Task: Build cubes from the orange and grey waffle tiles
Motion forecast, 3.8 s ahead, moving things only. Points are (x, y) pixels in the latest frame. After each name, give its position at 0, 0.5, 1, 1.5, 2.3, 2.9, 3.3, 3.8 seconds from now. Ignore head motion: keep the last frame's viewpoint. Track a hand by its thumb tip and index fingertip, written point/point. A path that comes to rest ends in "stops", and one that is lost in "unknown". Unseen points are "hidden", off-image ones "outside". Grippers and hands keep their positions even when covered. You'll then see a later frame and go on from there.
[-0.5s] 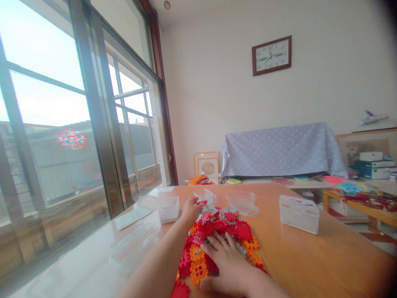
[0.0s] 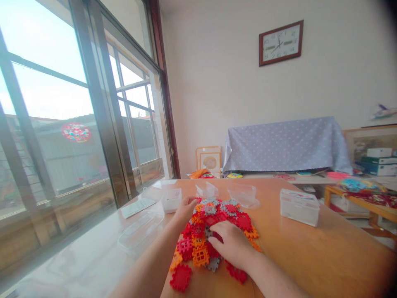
pile of red, orange and grey waffle tiles: (214, 233) (211, 235) (213, 230) (215, 222) (214, 229) (213, 231) stops
left hand: (199, 200)/(197, 200) (193, 287)/(190, 231) (195, 246)/(197, 234) (205, 250)/(207, 227) (208, 217)/(207, 211) (200, 205)/(199, 200) (190, 271)/(191, 228) (186, 257)/(191, 247)
right hand: (211, 239)/(209, 233) (212, 277)/(207, 230) (209, 247)/(206, 231) (210, 235)/(206, 228) (223, 216)/(223, 204) (227, 215)/(224, 208) (223, 219)/(221, 213) (223, 219)/(222, 214)

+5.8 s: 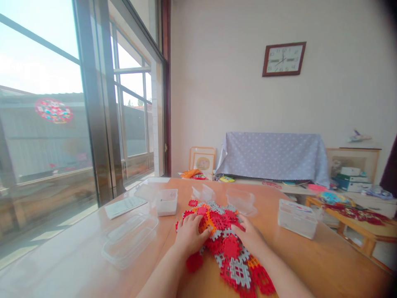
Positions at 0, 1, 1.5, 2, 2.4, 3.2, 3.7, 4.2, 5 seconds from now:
pile of red, orange and grey waffle tiles: (220, 238) (219, 242) (214, 240) (211, 239) (214, 244) (213, 236) (210, 232) (209, 235) (210, 235)
left hand: (210, 231)/(205, 219) (205, 228)/(202, 223) (199, 231)/(197, 223) (195, 224)/(196, 217) (208, 222)/(201, 213) (213, 235)/(206, 217) (210, 237)/(205, 225) (207, 233)/(198, 234) (213, 238)/(208, 220)
right hand: (235, 225)/(238, 216) (225, 216)/(228, 214) (223, 212)/(224, 202) (208, 201)/(211, 198) (236, 254)/(240, 223) (236, 259)/(229, 243) (237, 246)/(225, 234) (229, 220)/(227, 212) outside/(248, 244)

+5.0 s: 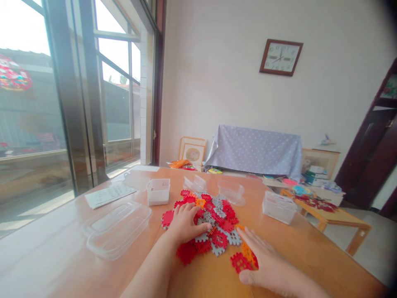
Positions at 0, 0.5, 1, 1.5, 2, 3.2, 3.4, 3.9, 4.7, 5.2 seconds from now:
left hand: (209, 226)/(203, 210) (206, 227)/(202, 220) (202, 223)/(203, 218) (199, 220)/(201, 214) (194, 210)/(197, 206) (203, 232)/(203, 231) (205, 228)/(204, 230) (197, 211)/(198, 212) (204, 221)/(202, 220) (199, 209)/(198, 206)
right hand: (244, 277)/(240, 231) (238, 253)/(235, 235) (225, 247)/(225, 215) (220, 241)/(220, 211) (218, 235)/(216, 212) (223, 210)/(219, 203) (213, 203)/(211, 198) (233, 205)/(232, 201) (234, 224)/(231, 215) (232, 211)/(232, 207)

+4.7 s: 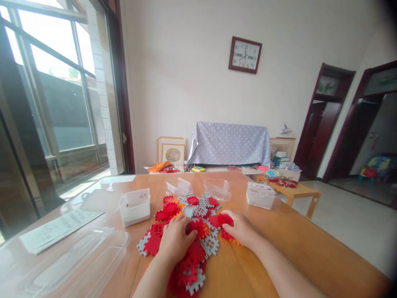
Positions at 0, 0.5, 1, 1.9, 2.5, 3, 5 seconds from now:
left hand: (194, 232)/(192, 230) (187, 220)/(186, 215) (178, 213)/(173, 208) (182, 225)/(187, 223) (194, 226)/(184, 223) (190, 227)/(186, 226) (184, 230)/(182, 229)
right hand: (225, 225)/(221, 215) (222, 212)/(221, 207) (215, 204)/(213, 207) (212, 201)/(208, 197) (196, 209)/(196, 212) (188, 194)/(189, 196) unknown

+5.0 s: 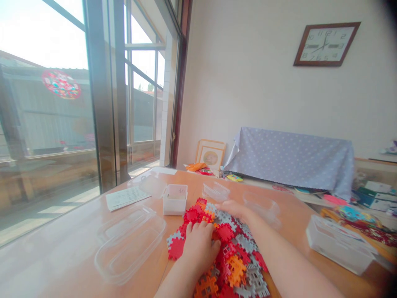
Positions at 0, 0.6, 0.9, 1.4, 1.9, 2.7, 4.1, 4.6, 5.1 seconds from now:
pile of red, orange and grey waffle tiles: (218, 250) (222, 253) (221, 252) (215, 249) (212, 251) (215, 253) (221, 261) stops
left hand: (218, 242)/(215, 240) (223, 244)/(211, 230) (209, 227)/(207, 216) (201, 224)/(200, 218) (202, 231)/(199, 223) (202, 231)/(200, 228) (214, 236)/(211, 233) (214, 235)/(210, 233) (209, 219)/(208, 220)

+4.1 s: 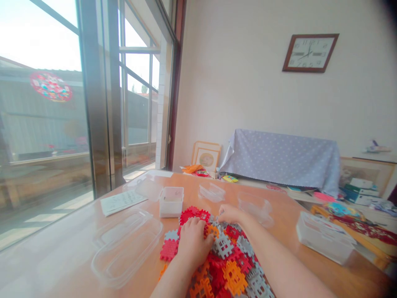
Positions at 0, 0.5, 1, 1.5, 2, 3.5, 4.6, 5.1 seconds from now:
small orange waffle tile: hidden hidden (243, 217) (243, 217) (220, 218) (223, 208) hidden hidden
left hand: (210, 236)/(207, 233) (210, 235)/(206, 233) (205, 220)/(204, 220) (209, 223)/(206, 224) (217, 237)/(214, 229) (214, 234)/(210, 227) (226, 253)/(220, 232) (224, 251)/(219, 232)
right hand: (220, 223)/(221, 219) (224, 224)/(224, 220) (229, 198)/(226, 200) (230, 205)/(227, 207) (220, 211)/(224, 214) (225, 204)/(227, 208) (247, 223)/(248, 227) (238, 226)/(244, 227)

